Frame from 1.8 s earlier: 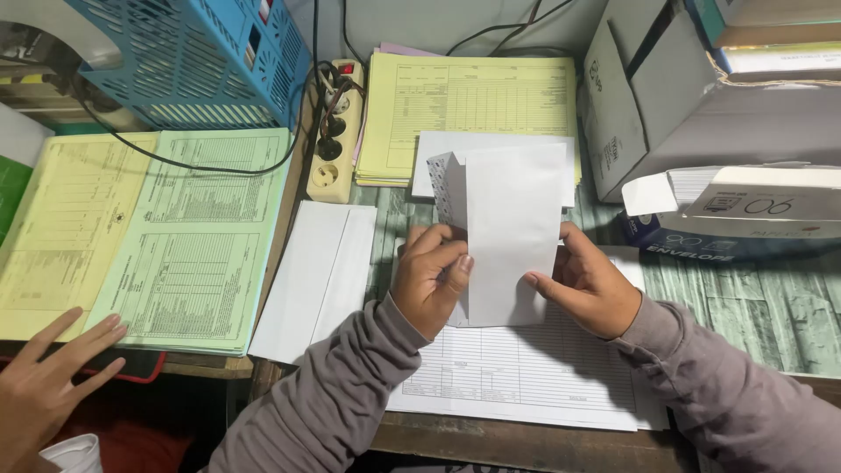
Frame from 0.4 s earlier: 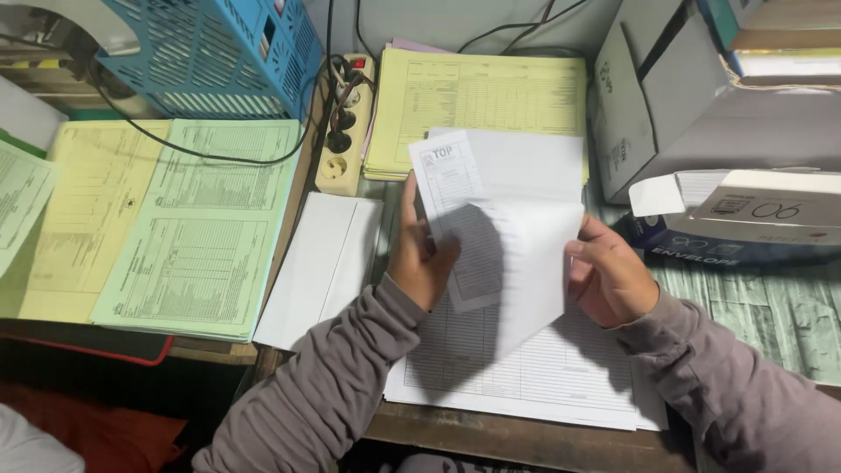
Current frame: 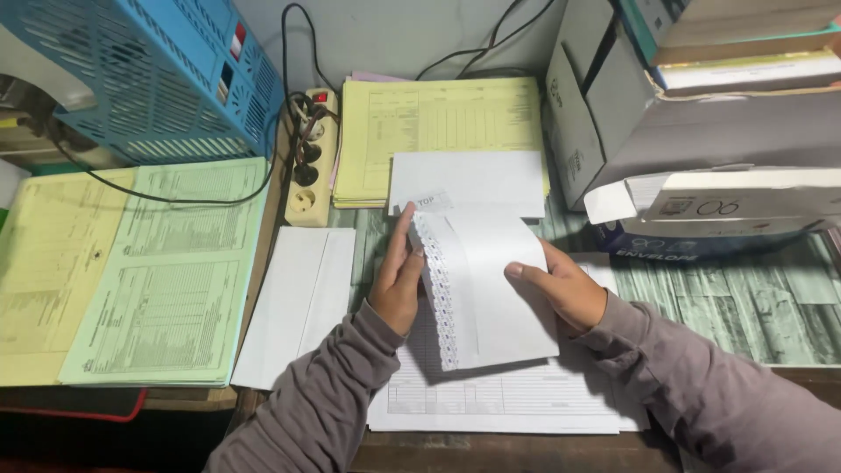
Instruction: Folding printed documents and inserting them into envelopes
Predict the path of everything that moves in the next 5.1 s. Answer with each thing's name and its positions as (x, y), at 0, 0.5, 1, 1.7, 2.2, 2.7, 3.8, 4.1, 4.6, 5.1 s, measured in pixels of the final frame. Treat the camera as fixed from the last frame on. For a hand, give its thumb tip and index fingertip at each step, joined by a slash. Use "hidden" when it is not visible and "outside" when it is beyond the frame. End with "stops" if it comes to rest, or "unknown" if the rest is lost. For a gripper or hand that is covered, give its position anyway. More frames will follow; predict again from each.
white envelope with patterned flap: (489, 286) (492, 278) (487, 275) (443, 292) (318, 297) (298, 300) (304, 288) (305, 289) (313, 290) (315, 288)
white TOP table form: (431, 208) (446, 193) (464, 164) (445, 174) (504, 186) (501, 215) (485, 243) (483, 243) (483, 245) (487, 250)
left hand: (417, 251)/(406, 203) (421, 266)/(446, 250) (483, 273)/(463, 278) (478, 354)/(477, 267) (274, 350)/(301, 335) (235, 373)/(292, 359) (342, 348)/(318, 286) (339, 339)/(293, 268) (349, 325)/(278, 256) (360, 316)/(289, 254)
right hand: (508, 267)/(500, 242) (508, 266)/(499, 259) (507, 285)/(491, 263) (534, 341)/(489, 254) (573, 251)/(559, 200) (547, 253)/(537, 206) (538, 259)/(534, 209) (538, 259)/(534, 209) (537, 261)/(529, 216) (537, 267)/(529, 222)

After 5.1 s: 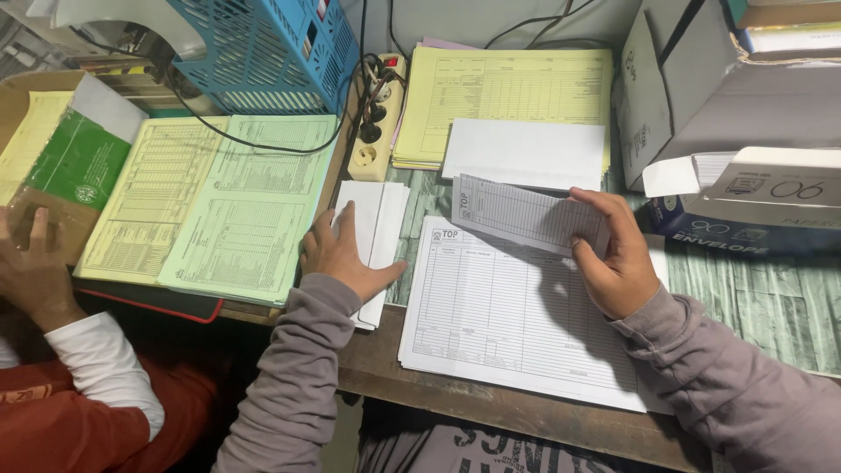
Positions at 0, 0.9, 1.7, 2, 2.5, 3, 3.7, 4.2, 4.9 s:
white envelope with patterned flap: (367, 240) (372, 265) (374, 238) (372, 232) (350, 239) stops
white TOP table form: (531, 215) (524, 217) (524, 216) (533, 213) (512, 203) (494, 213) (509, 224) (518, 211) (513, 222)
left hand: (404, 266)/(348, 205) (416, 210)/(359, 137) (395, 268)/(345, 192) (410, 256)/(336, 181) (503, 220)/(514, 198) (503, 252)/(503, 212) (484, 241)/(494, 219) (475, 218)/(474, 183) (461, 205)/(465, 171)
right hand: (580, 238)/(576, 190) (570, 236)/(571, 192) (570, 235)/(570, 186) (576, 228)/(611, 167) (555, 274)/(569, 278) (516, 291)/(525, 214) (540, 278)/(566, 188) (562, 236)/(564, 214) (575, 248)/(554, 236)

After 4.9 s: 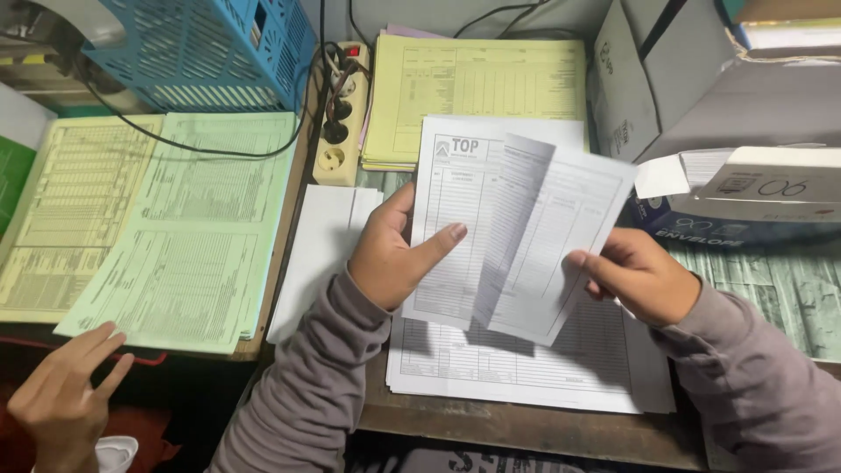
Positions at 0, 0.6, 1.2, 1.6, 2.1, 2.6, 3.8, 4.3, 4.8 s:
white TOP table form: (513, 236) (523, 335) (525, 317) (525, 317) (526, 318) (528, 320) (530, 323) (549, 324) (534, 322)
left hand: (462, 224)/(462, 184) (445, 313)/(431, 239) (456, 290)/(438, 218) (530, 381)/(535, 293) (532, 382)/(523, 274) (532, 382)/(521, 272) (499, 378)/(476, 280) (563, 396)/(569, 296) (539, 393)/(540, 290)
right hand: (575, 260)/(550, 246) (625, 337)/(675, 358) (643, 318)/(674, 287) (528, 350)/(533, 268) (530, 352)/(537, 267) (534, 354)/(550, 268) (565, 345)/(573, 257) (565, 346)/(574, 260) (559, 342)/(569, 255)

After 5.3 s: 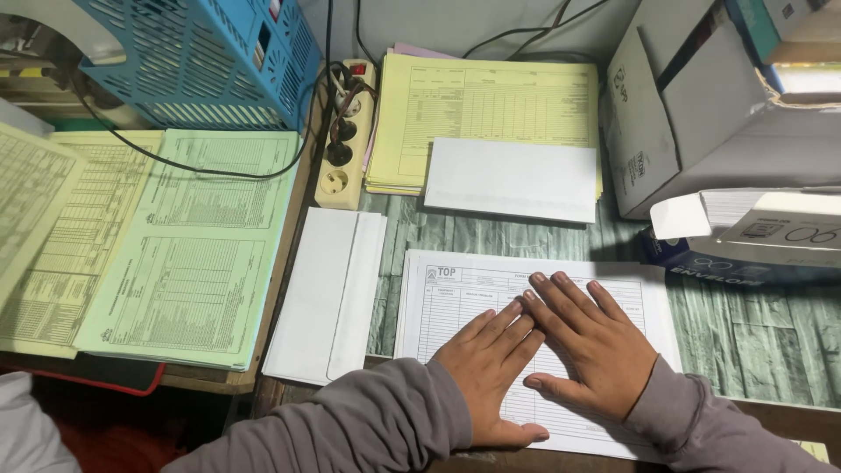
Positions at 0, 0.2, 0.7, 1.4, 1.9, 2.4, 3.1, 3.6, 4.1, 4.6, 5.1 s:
white TOP table form: (536, 355) (532, 356) (534, 373) (545, 390) (558, 374) (563, 368) (540, 389) stops
white envelope with patterned flap: (511, 180) (511, 180) (511, 180) (511, 180) (511, 180) (511, 180) (511, 180) (511, 182) (476, 258) (485, 278) (511, 252)
left hand: (547, 435)/(540, 328) (546, 434)/(542, 327) (538, 435)/(540, 323) (524, 418)/(490, 312) (524, 401)/(474, 289) (496, 326)/(455, 259) (512, 417)/(477, 397) (497, 327)/(458, 337) (468, 270)/(464, 268) (436, 298)/(443, 286) (438, 275)/(408, 235)
right hand: (528, 384)/(523, 296) (534, 381)/(526, 295) (535, 383)/(534, 292) (549, 391)/(551, 299) (623, 337)/(646, 317) (659, 323)/(674, 289) (579, 306)/(570, 259) (576, 233)/(562, 208) (517, 378)/(505, 362) (536, 308)/(531, 250) (557, 279)/(559, 257)

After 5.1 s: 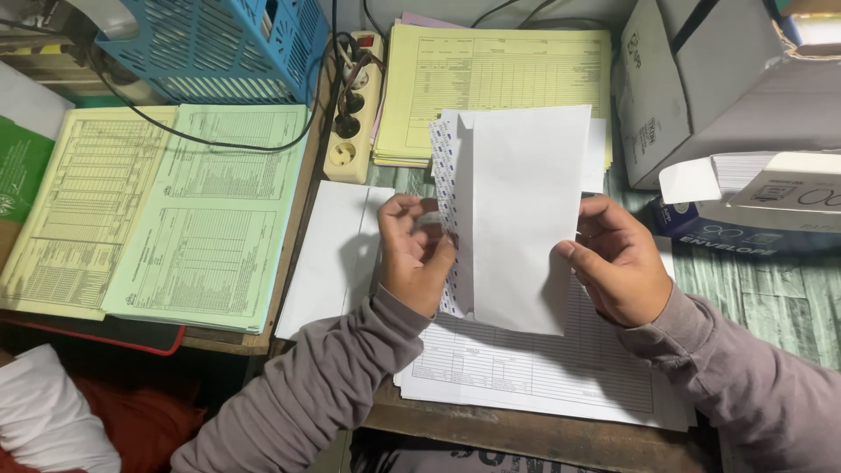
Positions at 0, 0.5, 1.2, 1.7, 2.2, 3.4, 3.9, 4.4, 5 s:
white envelope with patterned flap: (516, 218) (511, 216) (501, 221) (591, 170) (517, 227) (406, 177) (409, 272) (454, 294) (342, 261)
white Bintang Anak form: hidden hidden hidden (422, 199) (453, 234) (620, 194) (592, 316) (584, 306) (555, 325)
left hand: (444, 241)/(414, 202) (471, 243)/(466, 256) (480, 245)/(460, 256) (434, 214)/(432, 190) (463, 247)/(475, 235) (409, 223)/(404, 218) (478, 288)/(471, 267) (348, 274)/(388, 239) (313, 269)/(292, 225)
right hand: (562, 244)/(564, 222) (545, 252)/(543, 230) (543, 254)/(545, 231) (618, 210)/(618, 187) (569, 237)/(577, 187) (638, 237)/(650, 191) (557, 254)/(535, 217) (549, 246)/(545, 248) (549, 246)/(533, 202)

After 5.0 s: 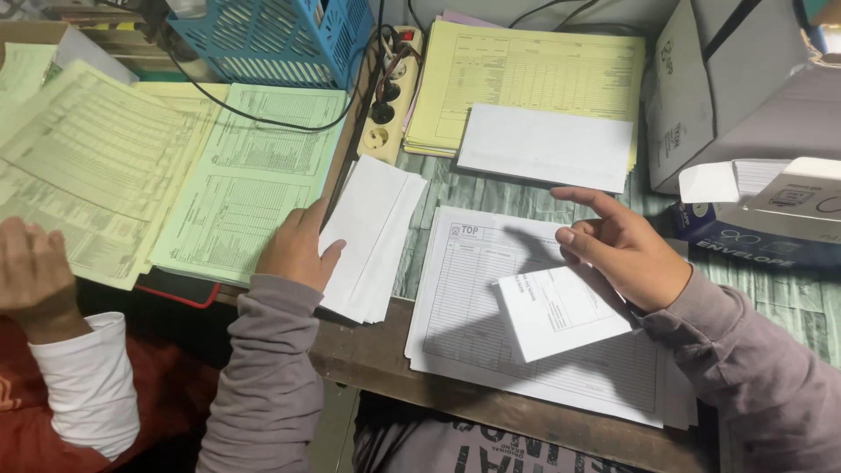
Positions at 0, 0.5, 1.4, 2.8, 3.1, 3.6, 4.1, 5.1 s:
white Bintang Anak form: (562, 310) (563, 298) (561, 211) (555, 192) (541, 187) (582, 172) (547, 309) (510, 294)
left hand: (339, 243)/(324, 200) (418, 259)/(387, 216) (538, 239)/(519, 225) (455, 181)/(432, 162) (436, 173)/(436, 171) (400, 169)/(394, 173) (452, 275)/(448, 226) (532, 360)/(544, 282)
right hand: (562, 235)/(551, 193) (592, 271)/(552, 224) (591, 223)/(604, 198) (633, 210)/(622, 148) (649, 176)/(629, 150) outside (654, 312)/(675, 294) (619, 311)/(640, 269)

